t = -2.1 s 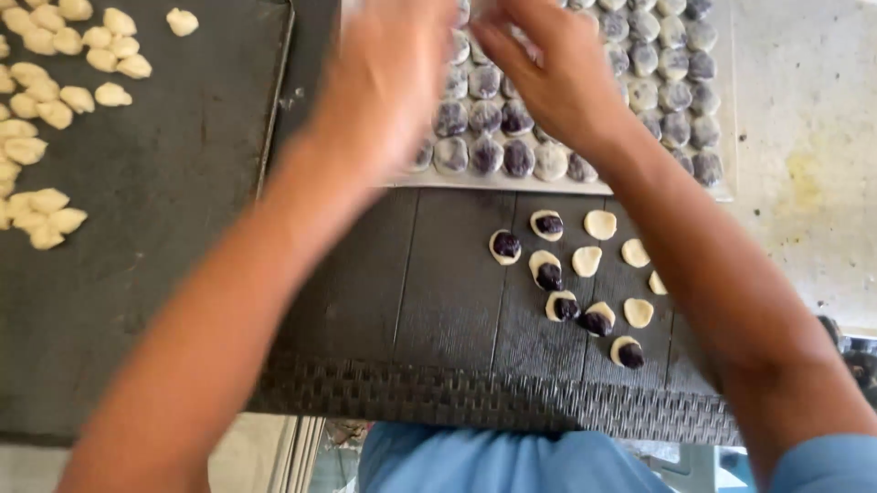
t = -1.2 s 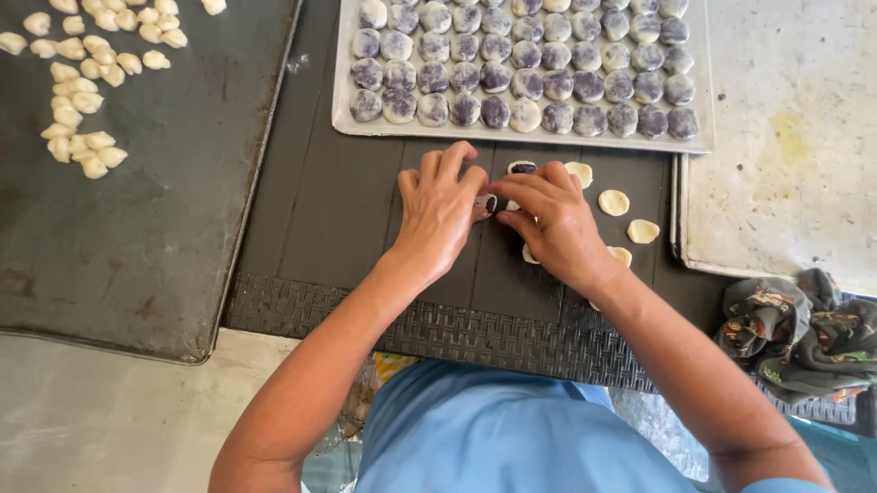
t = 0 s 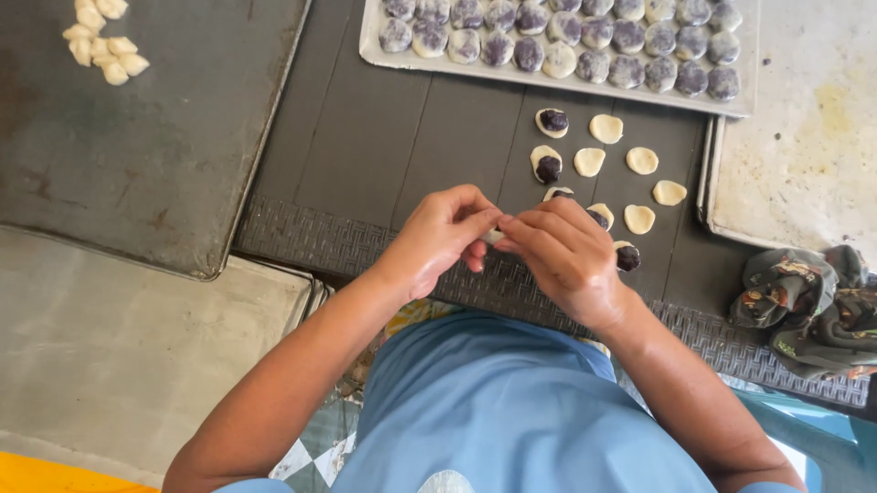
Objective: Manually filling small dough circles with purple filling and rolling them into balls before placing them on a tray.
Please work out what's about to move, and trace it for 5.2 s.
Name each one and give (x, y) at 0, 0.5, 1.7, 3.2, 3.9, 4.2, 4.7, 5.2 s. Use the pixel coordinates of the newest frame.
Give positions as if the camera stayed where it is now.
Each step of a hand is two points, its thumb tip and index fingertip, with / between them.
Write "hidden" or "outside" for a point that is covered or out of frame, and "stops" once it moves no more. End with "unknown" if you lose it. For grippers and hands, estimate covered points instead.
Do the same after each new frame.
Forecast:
dough circle with purple filling: (493, 234) (475, 233) stops
dough circle with purple filling: (552, 122) (552, 122) (561, 125) (552, 129) (474, 162) (446, 174) stops
left hand: (498, 214)/(497, 220) (462, 237)/(470, 201) (559, 126)/(558, 109) (551, 109)/(543, 116) (449, 163)/(453, 109) (435, 182)/(431, 142) (433, 182)/(435, 168) (413, 180)/(408, 143)
right hand: (497, 237)/(502, 228) (476, 237)/(480, 224) (575, 111)/(572, 101) (520, 136)/(536, 121) (442, 170)/(453, 154) (450, 176)/(452, 152) (439, 175)/(449, 169) (425, 125)/(425, 103)

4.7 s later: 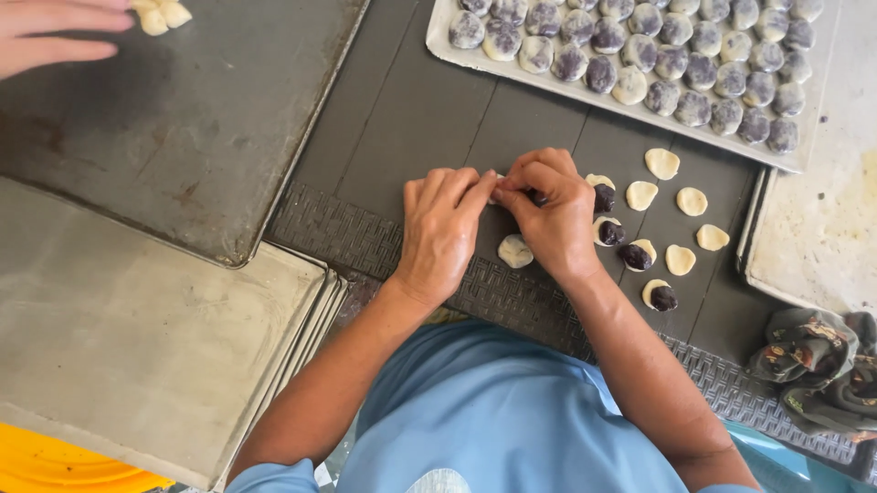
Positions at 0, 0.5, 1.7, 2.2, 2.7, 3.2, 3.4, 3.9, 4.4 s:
dough circle with purple filling: (600, 194) hidden (633, 206) (636, 192) (627, 188) (591, 186) (591, 180) (593, 185) (586, 173)
left hand: (488, 197)/(493, 184) (472, 194)/(476, 156) (605, 185)/(613, 181) (652, 196)/(618, 203) (622, 165)/(612, 172) (583, 186)/(596, 150) (579, 185)/(576, 170) (524, 174)/(544, 114) (506, 182)/(503, 160)
right hand: (492, 189)/(504, 185) (493, 138)/(494, 113) (605, 206)/(613, 185) (621, 193)/(650, 179) (633, 194)/(644, 187) (588, 184)/(601, 176) (593, 187)/(605, 176) (564, 142)/(571, 47) (580, 171)/(587, 141)

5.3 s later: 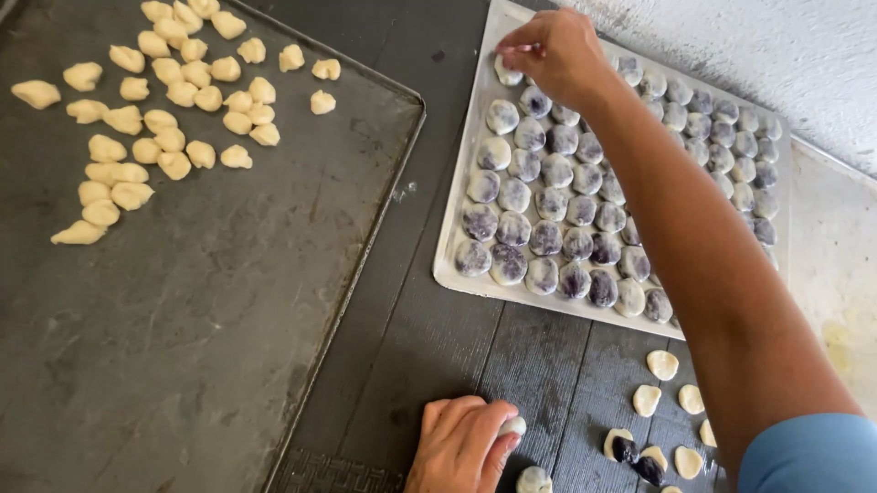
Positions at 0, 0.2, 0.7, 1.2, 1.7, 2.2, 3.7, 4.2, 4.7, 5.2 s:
dough circle with purple filling: (534, 481) (534, 481) (534, 481) hidden hidden hidden (529, 23) (508, 64) hidden hidden
dough circle with purple filling: (511, 427) (510, 429) (532, 49) (518, 66) (523, 67) (514, 67) (514, 67) (514, 67) hidden hidden
left hand: (514, 432)/(514, 417) (514, 435)/(514, 416) (527, 61)/(538, 59) (523, 64)/(515, 50) (510, 64)/(507, 50) (493, 35)/outside (397, 440)/(405, 419) (402, 434)/(408, 423) (441, 443)/(447, 422) (653, 468)/(659, 462)
right hand: (501, 56)/(499, 49) (506, 66)/(507, 57) (574, 80)/(581, 39) (549, 90)/(551, 59) (542, 83)/(547, 56) (508, 72)/(552, 19) (534, 6)/(541, 5) unknown

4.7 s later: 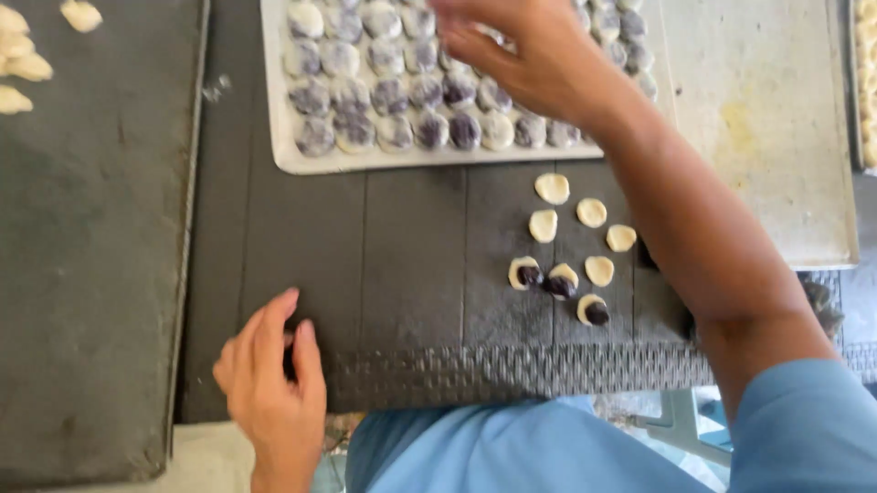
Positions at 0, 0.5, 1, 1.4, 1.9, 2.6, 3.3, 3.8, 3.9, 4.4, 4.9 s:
dough circle with purple filling: (525, 274) (538, 274) (519, 289) (528, 300) hidden hidden (489, 320) stops
dough circle with purple filling: (560, 282) (560, 282) (560, 282) (560, 282) (560, 282) (560, 282) (562, 284) (563, 285) (558, 278) (562, 287) (567, 299)
left hand: (304, 320)/(304, 299) (549, 291)/(550, 282) (534, 301)/(538, 285) (540, 310)/(552, 291) (561, 316)/(561, 299) (511, 348)/(527, 312) (478, 351)/(472, 313) (556, 310)/(562, 294) (567, 303)/(570, 289) (582, 300)/(577, 295) (604, 322)/(593, 316)

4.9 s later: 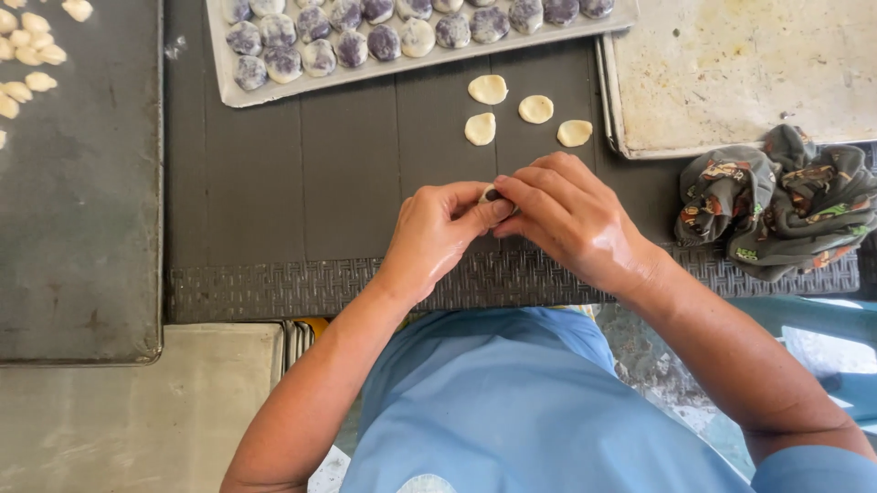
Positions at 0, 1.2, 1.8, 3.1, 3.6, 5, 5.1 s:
dough circle with purple filling: (492, 196) (491, 248) (486, 251) hidden hidden hidden hidden
dough circle with purple filling: (536, 214) (536, 214) (536, 214) (543, 211) (548, 227) (559, 223) (560, 222)
left hand: (510, 204)/(507, 204) (486, 255)/(480, 234) (478, 258)/(472, 242) (544, 225)/(541, 193) (542, 228)/(545, 217) (550, 214)/(563, 189) (547, 217)/(554, 197)
right hand: (490, 217)/(499, 187) (507, 257)/(513, 245) (505, 253)/(509, 249) (547, 218)/(546, 214) (547, 228)/(550, 223) (568, 228)/(578, 216) (567, 233)/(578, 221)

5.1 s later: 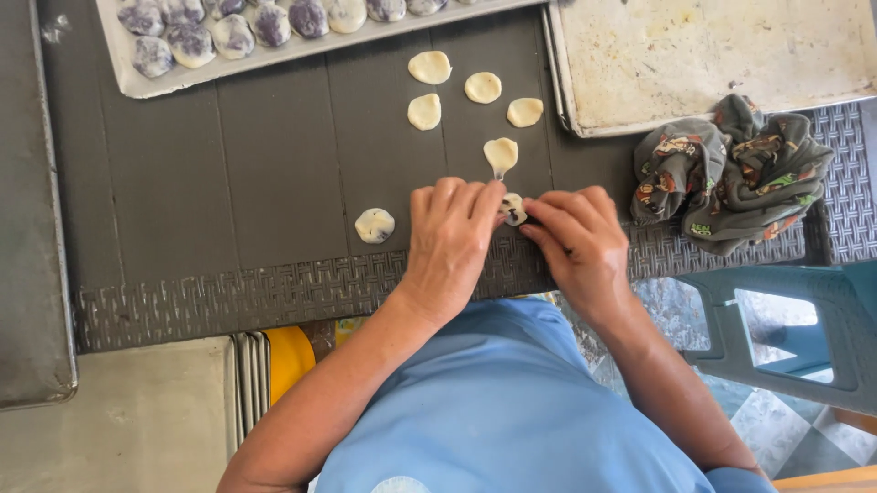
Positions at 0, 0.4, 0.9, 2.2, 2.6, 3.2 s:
metal tray of filled dough balls: (302, 23) (302, 23) (302, 23) outside outside outside
left hand: (498, 205)/(504, 184) (470, 209)/(481, 173) (516, 218)/(527, 191) outside (428, 48)/(431, 32) (547, 21)/(506, 15)
right hand: (521, 221)/(530, 207) (499, 183)/(510, 137) (561, 113)/(568, 22) unknown

